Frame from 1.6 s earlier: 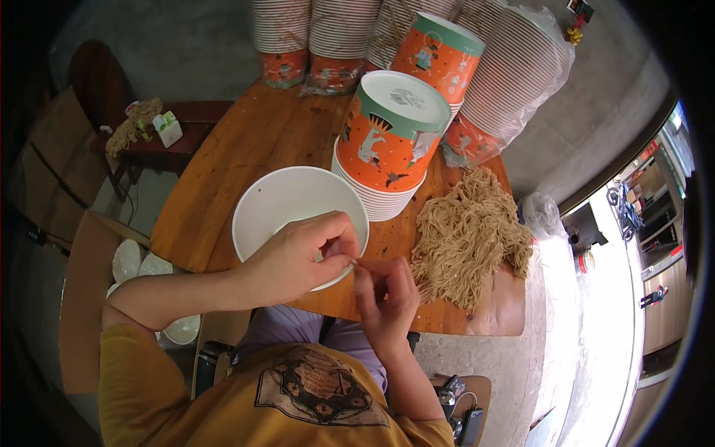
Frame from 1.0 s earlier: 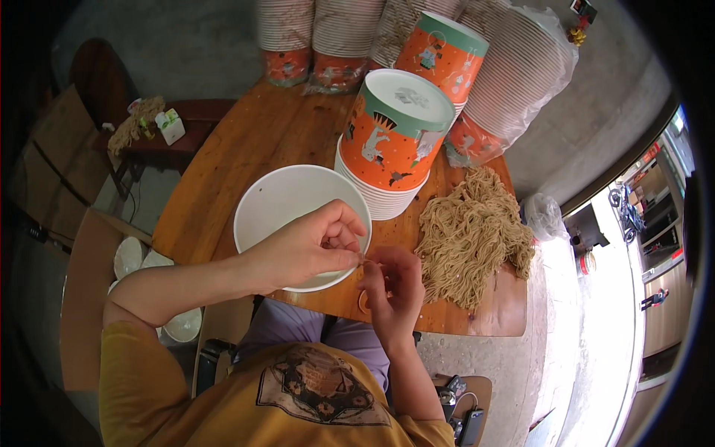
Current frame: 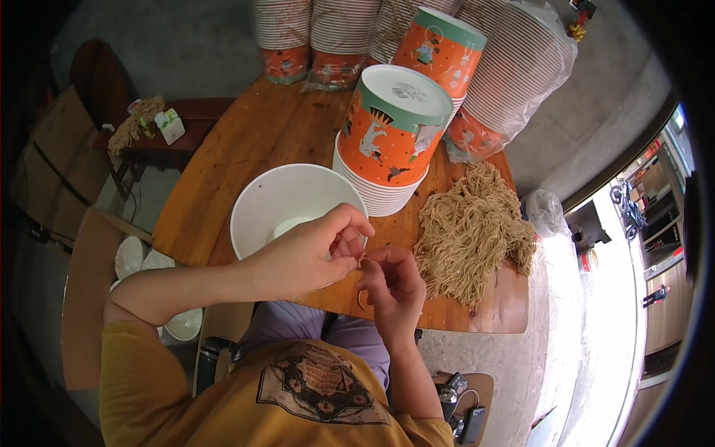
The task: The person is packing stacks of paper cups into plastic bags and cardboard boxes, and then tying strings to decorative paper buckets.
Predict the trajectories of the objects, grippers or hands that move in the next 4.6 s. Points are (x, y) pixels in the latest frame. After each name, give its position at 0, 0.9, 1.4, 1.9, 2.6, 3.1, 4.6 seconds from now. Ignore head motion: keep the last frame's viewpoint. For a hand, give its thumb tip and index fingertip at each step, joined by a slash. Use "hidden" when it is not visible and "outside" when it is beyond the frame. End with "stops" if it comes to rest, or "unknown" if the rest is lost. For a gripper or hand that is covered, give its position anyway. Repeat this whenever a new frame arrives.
orange paper bucket: (298, 218) (298, 214) (299, 215) (302, 214) (304, 218) (306, 220) (335, 233)
piece of twine: (362, 259) (358, 262) (360, 265) (363, 266) (375, 275) (376, 275) (313, 237)
left hand: (352, 263)/(363, 235) (340, 264)/(336, 256) (345, 263)/(342, 254) (344, 260)/(339, 254) (359, 275)/(363, 265) (365, 273)/(362, 265) (305, 253)/(292, 242)
right hand: (364, 264)/(368, 257) (371, 264)/(373, 258) (363, 272)/(374, 256) (367, 275)/(379, 269) (377, 281)/(385, 277) (382, 281)/(388, 273) (322, 231)/(329, 231)

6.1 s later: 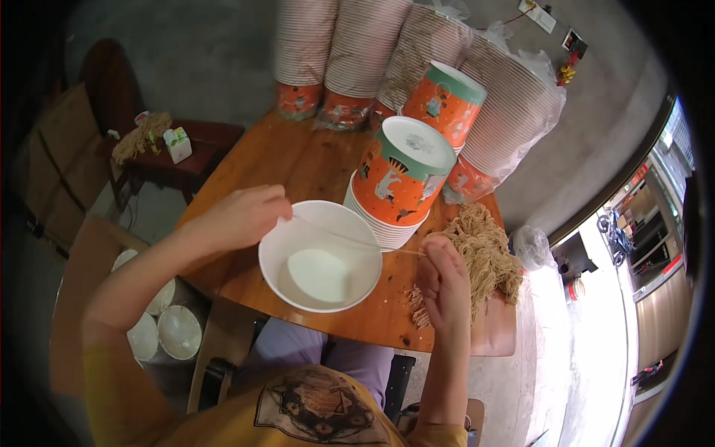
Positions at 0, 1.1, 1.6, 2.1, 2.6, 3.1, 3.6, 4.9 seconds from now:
orange paper bucket: (321, 257) (321, 238) (321, 238) (324, 236) (321, 234) (315, 229) (309, 220) (310, 227)
piece of twine: (363, 242) (369, 248) (348, 266) (358, 268) (360, 265) (365, 264) (358, 260) (353, 264)
left hand: (277, 220)/(284, 218) (335, 334)/(344, 309) (342, 327)/(347, 303) (336, 286)/(343, 269) (332, 287)/(345, 269) (342, 273)/(341, 272) (352, 260)/(347, 259) (357, 265)/(362, 264)
right hand: (432, 245)/(422, 244) (401, 288)/(402, 275) (348, 333)/(351, 318) (366, 309)/(373, 306) (355, 294)/(362, 292) (351, 286)/(357, 285) (354, 273)/(366, 263) (371, 275)/(362, 265)

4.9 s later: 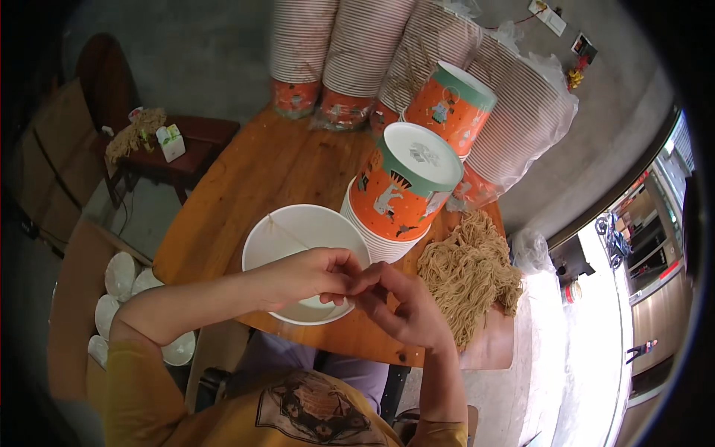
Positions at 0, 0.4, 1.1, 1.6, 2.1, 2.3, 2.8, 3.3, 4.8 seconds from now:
piece of twine: (351, 288) (369, 282) (369, 281) (366, 285) (362, 286) (358, 287) (362, 286) (363, 287) (374, 285)
left hand: (355, 289)/(360, 286) (363, 299)/(363, 304) (365, 286)/(366, 293) (355, 289)/(362, 281) (354, 291)/(365, 274) (348, 292)/(358, 282) (350, 288)/(349, 281) (350, 284)/(347, 281) (367, 292)/(373, 265)
right hand: (369, 300)/(360, 291) (369, 271)/(367, 265) (373, 303)/(381, 297) (363, 305)/(364, 298) (364, 297)/(371, 294) (360, 299)/(369, 296) (360, 298)/(369, 299) (359, 299)/(370, 302) (376, 299)/(381, 288)

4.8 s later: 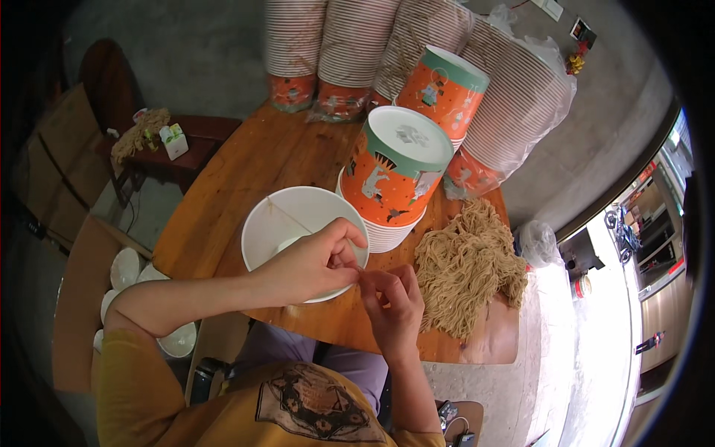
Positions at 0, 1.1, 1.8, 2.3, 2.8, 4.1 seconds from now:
orange paper bucket: (304, 229) (304, 233) (305, 232) (307, 233) (304, 232) (325, 245)
piece of twine: (361, 269) (359, 274) (360, 273) (359, 267) (351, 252) (330, 255)
left hand: (353, 276)/(360, 249) (347, 284)/(341, 278) (345, 277)/(342, 271) (341, 279)/(337, 275) (323, 285)/(323, 271) (284, 292)/(284, 289)
right hand: (365, 284)/(368, 272) (362, 287)/(369, 284) (359, 288)/(370, 282) (364, 292)/(369, 283) (368, 297)/(373, 284) (337, 243)/(343, 246)

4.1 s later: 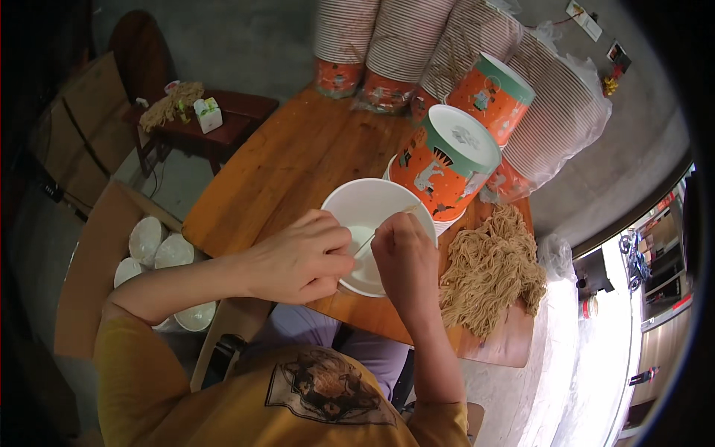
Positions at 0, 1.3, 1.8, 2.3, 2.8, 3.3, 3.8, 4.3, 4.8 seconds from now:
orange paper bucket: (372, 232) (344, 113) stops
orange paper bucket: (444, 163) (448, 153) (512, 137) (348, 236) (367, 231) (367, 231) (367, 231) (359, 234) (358, 237)
piece of twine: (365, 244) (304, 128) stops
piece of twine: hidden hidden hidden hidden (439, 291) (381, 317) (378, 310) (416, 310) (419, 308)
left hand: (331, 275)/(332, 271) (304, 123)/(307, 127) (427, 223)/(434, 188) (358, 279)/(366, 262) (404, 327)/(426, 290) (368, 322)/(361, 312) (365, 316)/(361, 307) (337, 289)/(356, 275) (349, 290)/(373, 272)
right hand: (386, 232)/(392, 235) (484, 147)/(487, 145) (552, 253)/(554, 239) (469, 271)/(471, 268) (433, 308)/(437, 301) (397, 331)/(408, 315) (371, 314)/(381, 313) (367, 302)/(380, 310) (366, 298)/(381, 302)

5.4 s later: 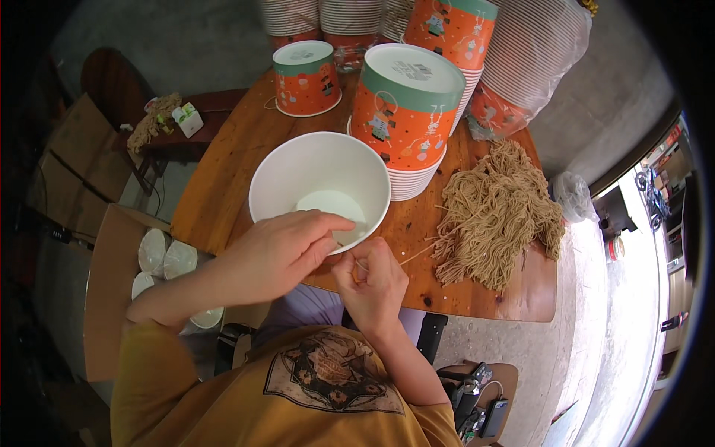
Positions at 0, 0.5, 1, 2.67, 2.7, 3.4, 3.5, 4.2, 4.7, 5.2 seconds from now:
orange paper bucket: (320, 194) (324, 187) (310, 183) (319, 183) (319, 183) (328, 185) (328, 185) (333, 184) stops
piece of twine: (407, 260) (354, 239) (350, 227) (373, 212) (374, 212) (384, 214) (382, 206) (404, 229) (403, 232) (394, 242)
left hand: (330, 250)/(343, 229) (345, 233)/(342, 225) (350, 234)/(359, 206) (370, 232)/(372, 231) (370, 233)/(372, 233) (380, 234)/(382, 234) (382, 236)/(382, 237) (398, 233)/(394, 238) stops
right hand: (346, 255)/(358, 257) (364, 251)/(376, 247) (357, 230)/(353, 231) (377, 204)/(375, 204) (383, 202)/(381, 202) (392, 207)/(392, 201) (391, 204)/(390, 197) (413, 242)/(420, 232) (406, 245)/(413, 238) (381, 254)/(396, 253)

